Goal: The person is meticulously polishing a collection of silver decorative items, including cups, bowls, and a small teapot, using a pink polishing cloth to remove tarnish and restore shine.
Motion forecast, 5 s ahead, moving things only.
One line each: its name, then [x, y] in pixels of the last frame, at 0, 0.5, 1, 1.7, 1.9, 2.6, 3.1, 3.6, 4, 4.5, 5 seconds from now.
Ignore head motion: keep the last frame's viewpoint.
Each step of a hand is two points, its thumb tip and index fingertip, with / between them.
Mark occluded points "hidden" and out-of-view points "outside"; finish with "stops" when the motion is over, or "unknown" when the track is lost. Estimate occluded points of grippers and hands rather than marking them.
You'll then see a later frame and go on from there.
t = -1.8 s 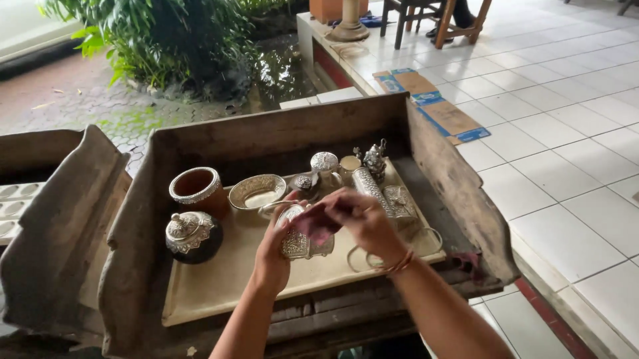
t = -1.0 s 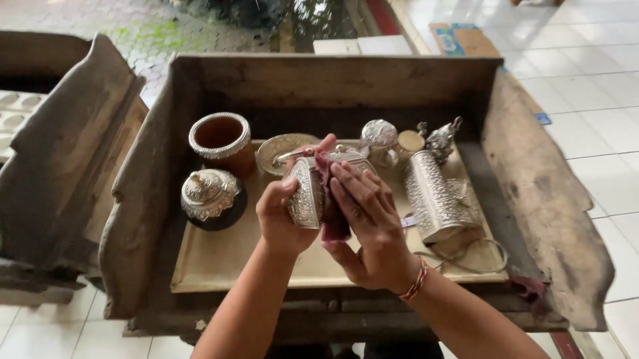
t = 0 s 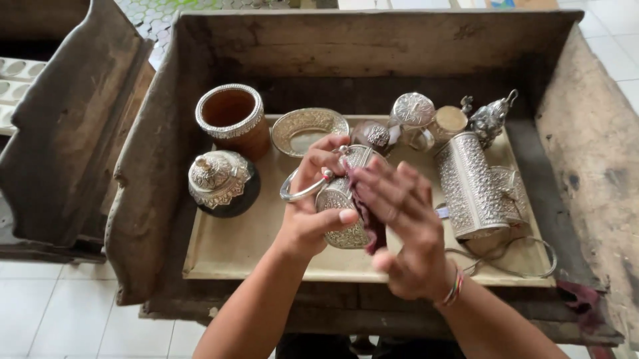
embossed silver purse with ring handle: [346, 197] [358, 214] [374, 204] [353, 209] [353, 198] [353, 211] [332, 203] [335, 201] [313, 189] [310, 196] [327, 203]
dark pink polishing cloth: [367, 214] [383, 187] [403, 185] [375, 199] [354, 222] [354, 184] [337, 195] [349, 174] [392, 196] [372, 249] [388, 177]
left hand: [351, 217]/[341, 174] [365, 259]/[349, 186] [385, 267]/[384, 126] [360, 253]/[345, 162] [363, 249]/[342, 165] [373, 242]/[346, 166] [316, 191]/[309, 152] [310, 199]/[305, 156] [282, 187]/[271, 149] [283, 196]/[277, 147] [312, 208]/[307, 160]
right hand: [382, 266]/[356, 187] [393, 226]/[378, 158] [394, 285]/[405, 164] [387, 256]/[378, 182] [388, 299]/[357, 246] [379, 221]/[355, 182] [378, 244]/[341, 195] [376, 226]/[347, 175] [404, 191]/[394, 190] [364, 239]/[359, 244] [404, 197]/[390, 193]

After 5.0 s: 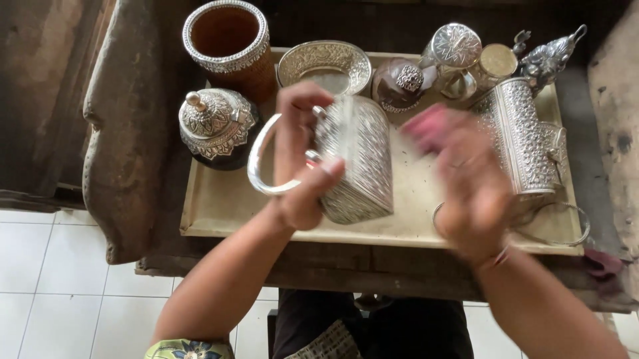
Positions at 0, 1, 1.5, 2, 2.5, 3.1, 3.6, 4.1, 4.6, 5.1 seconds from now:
embossed silver purse with ring handle: [353, 160] [378, 190] [372, 175] [380, 180] [376, 172] [368, 168] [374, 171] [372, 172] [372, 172] [373, 178]
dark pink polishing cloth: [427, 130] [395, 155] [373, 188] [411, 159] [374, 207] [370, 195] [370, 210] [382, 188] [401, 192] [455, 159]
left hand: [335, 166]/[328, 103] [357, 203]/[357, 128] [340, 179]/[345, 122] [348, 186]/[352, 124] [349, 179]/[352, 122] [346, 180]/[347, 120] [354, 182]/[350, 117] [355, 178]/[346, 110] [352, 174]/[344, 107] [357, 177]/[353, 102]
right hand: [447, 156]/[429, 150] [426, 209]/[394, 144] [403, 244]/[387, 205] [417, 180]/[411, 156] [417, 273]/[398, 215] [410, 262]/[384, 203] [391, 298]/[406, 202] [400, 276]/[392, 182] [416, 205]/[396, 173] [485, 139]/[474, 147]

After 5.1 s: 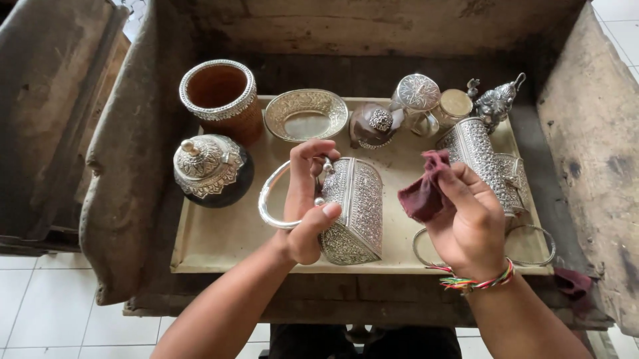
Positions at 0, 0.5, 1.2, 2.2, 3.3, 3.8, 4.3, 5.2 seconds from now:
embossed silver purse with ring handle: [350, 210] [351, 211] [349, 210] [348, 218] [326, 212] [326, 211] [323, 209] [329, 211]
dark pink polishing cloth: [424, 190] [433, 185] [444, 187] [378, 214] [344, 224] [334, 235] [338, 205] [331, 233]
left hand: [336, 210]/[330, 144] [337, 208]/[332, 144] [334, 205]/[333, 147] [334, 210]/[333, 149] [301, 202]/[315, 147] [299, 200]/[312, 142] [291, 193]/[307, 141] [300, 197]/[316, 144]
right hand: [447, 172]/[439, 179] [440, 179]/[430, 181] [468, 167]/[422, 147] [376, 206]/[362, 195] [347, 295]/[351, 209] [318, 333]/[334, 236] [312, 292]/[348, 190] [316, 313]/[341, 215]

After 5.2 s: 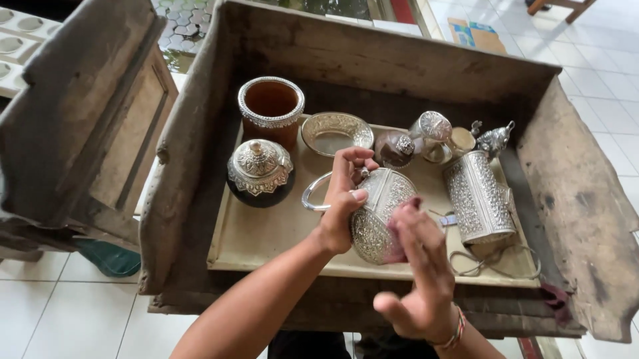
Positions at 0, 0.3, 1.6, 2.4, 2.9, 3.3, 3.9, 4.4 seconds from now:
dark pink polishing cloth: [402, 227] [404, 211] [400, 215] [407, 194] [406, 209] [414, 198] [414, 200] [411, 218]
left hand: [362, 199]/[368, 157] [368, 203]/[374, 159] [376, 205]/[375, 157] [378, 202]/[378, 154] [375, 202]/[375, 151] [372, 198]/[373, 151] stops
right hand: [391, 294]/[409, 213] [384, 292]/[405, 206] [383, 282]/[395, 215] [388, 263]/[414, 184] [390, 260]/[405, 203] [388, 254]/[417, 186] [391, 255]/[410, 187] [387, 291]/[414, 218]

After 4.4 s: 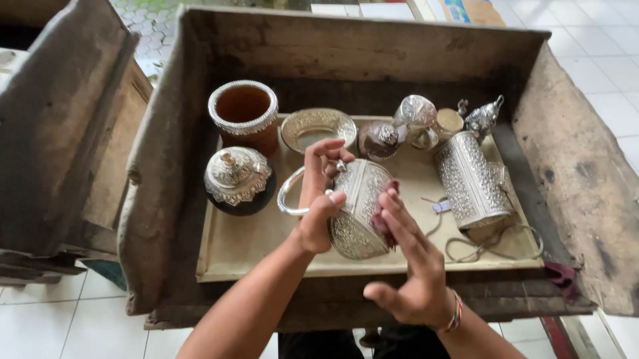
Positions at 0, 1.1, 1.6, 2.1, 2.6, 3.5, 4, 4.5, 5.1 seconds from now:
embossed silver purse with ring handle: [360, 207] [360, 210] [362, 203] [395, 180] [393, 195] [396, 199] [388, 195] [391, 194] [403, 190]
dark pink polishing cloth: [385, 214] [379, 188] [375, 216] [406, 168] [395, 175] [404, 170] [397, 175] [405, 192] [403, 184]
left hand: [339, 197]/[342, 147] [341, 200]/[341, 146] [349, 202]/[343, 144] [388, 178]/[374, 120] [387, 197]/[371, 141] [384, 196]/[369, 138] [373, 191]/[360, 133] [367, 185]/[358, 130] [388, 194]/[376, 135]
right hand: [367, 293]/[388, 214] [364, 262]/[380, 169] [368, 255]/[374, 220] [395, 226]/[400, 157] [377, 249]/[399, 157] [383, 261]/[399, 180] [373, 256]/[398, 175] [404, 288]/[400, 202] [402, 301]/[399, 213]

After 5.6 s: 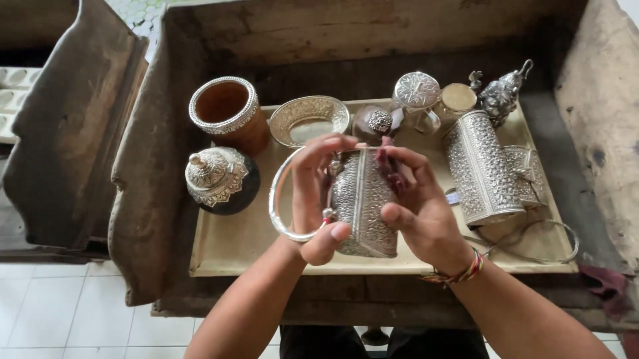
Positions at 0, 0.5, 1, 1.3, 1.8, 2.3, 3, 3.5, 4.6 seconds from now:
embossed silver purse with ring handle: [363, 201] [411, 168] [408, 171] [363, 191] [376, 188] [374, 182] [358, 183] [370, 198] [379, 218]
dark pink polishing cloth: [391, 170] [455, 141] [475, 168] [415, 225] [413, 202] [400, 200] [369, 192] [376, 202] [389, 185]
left hand: [345, 228]/[338, 143] [376, 234]/[359, 122] [345, 177]/[364, 131] [314, 153]/[357, 142] [334, 156]/[356, 151] [389, 215]/[343, 138] [384, 220]/[353, 131] [384, 234]/[358, 145] [389, 253]/[368, 150]
right hand: [387, 211]/[389, 155] [451, 176]/[460, 131] [406, 213]/[464, 176] [375, 232]/[406, 216] [376, 234]/[419, 178] [364, 232]/[397, 181] [376, 250]/[360, 184] [388, 312]/[367, 222] [401, 302]/[379, 202]

